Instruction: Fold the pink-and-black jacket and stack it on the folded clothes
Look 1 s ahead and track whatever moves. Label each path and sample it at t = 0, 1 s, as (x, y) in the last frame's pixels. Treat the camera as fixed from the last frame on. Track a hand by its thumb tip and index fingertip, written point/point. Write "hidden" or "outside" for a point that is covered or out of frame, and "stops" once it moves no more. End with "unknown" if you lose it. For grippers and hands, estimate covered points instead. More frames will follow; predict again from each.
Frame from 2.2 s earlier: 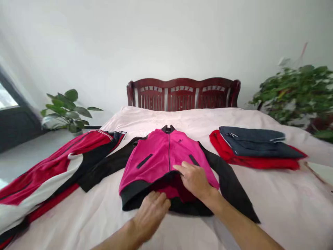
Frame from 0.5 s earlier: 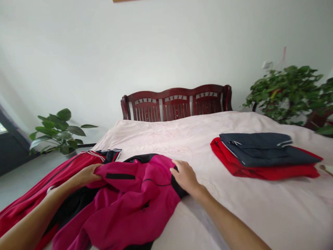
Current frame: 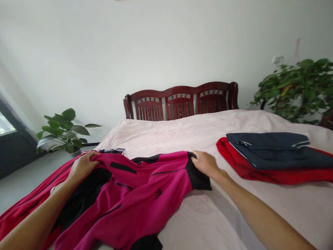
pink-and-black jacket: (135, 194) (157, 193)
left hand: (101, 159)/(101, 156) (106, 191)/(102, 186)
right hand: (192, 156)/(191, 157) (221, 190)/(210, 184)

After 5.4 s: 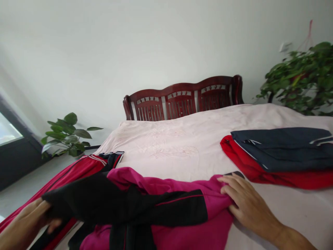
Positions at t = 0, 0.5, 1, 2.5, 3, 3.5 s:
pink-and-black jacket: (156, 212) (168, 199) (167, 202) (173, 196) (174, 200) (170, 195)
right hand: (231, 199)/(222, 194) (216, 160)/(213, 156) (218, 170)/(222, 168) (167, 156)/(162, 155) (165, 174)/(160, 173) (167, 146)/(167, 148)

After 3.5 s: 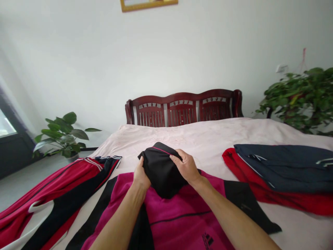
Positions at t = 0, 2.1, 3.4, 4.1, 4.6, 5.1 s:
pink-and-black jacket: (172, 212) (168, 212) (161, 232) (160, 237) (167, 231) (171, 220)
left hand: (147, 155)/(157, 153) (114, 182)/(111, 188) outside unknown
right hand: (170, 155)/(170, 157) (208, 169)/(209, 171) (257, 228)/(249, 212) (259, 228)/(252, 216) (230, 182)/(227, 176) (204, 173)/(209, 173)

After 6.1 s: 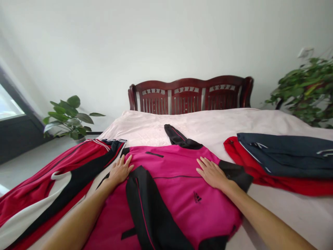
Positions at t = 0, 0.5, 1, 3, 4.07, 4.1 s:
pink-and-black jacket: (169, 191) (166, 189) (167, 192) (168, 188) (164, 183) (164, 183)
left hand: (132, 165)/(131, 156) (136, 184)/(137, 175) (95, 206)/(100, 188) unknown
right hand: (197, 170)/(197, 160) (195, 197)/(189, 192) outside/(181, 232) (203, 149)/(209, 149) (191, 180)/(191, 166) (194, 180)/(195, 166)

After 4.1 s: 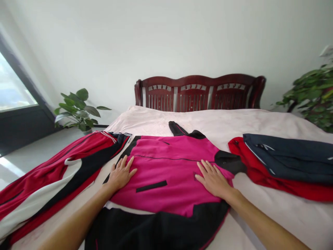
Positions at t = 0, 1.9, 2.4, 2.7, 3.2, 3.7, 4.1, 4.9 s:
pink-and-black jacket: (166, 177) (165, 176) (170, 181) (175, 181) (166, 176) (166, 176) (167, 177) (168, 173)
right hand: (196, 176)/(197, 163) (191, 246)/(181, 226) outside/(220, 228) (279, 218)/(260, 198) (240, 213)/(235, 188) (258, 234)/(243, 220) (242, 196)/(234, 190) (194, 216)/(189, 205)

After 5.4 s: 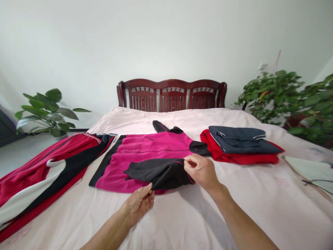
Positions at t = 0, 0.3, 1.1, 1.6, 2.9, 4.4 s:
pink-and-black jacket: (151, 160) (151, 160) (156, 163) (157, 163) (153, 164) (151, 166)
left hand: (153, 185)/(149, 190) (158, 190)/(150, 198) (191, 202)/(187, 202) (178, 191)/(179, 201) (186, 191)/(185, 182) (180, 191)/(186, 184)
right hand: (185, 164)/(182, 166) (185, 173)/(180, 173) (208, 173)/(203, 166) (228, 177)/(224, 171) (205, 171)/(204, 178) (215, 172)/(210, 169)

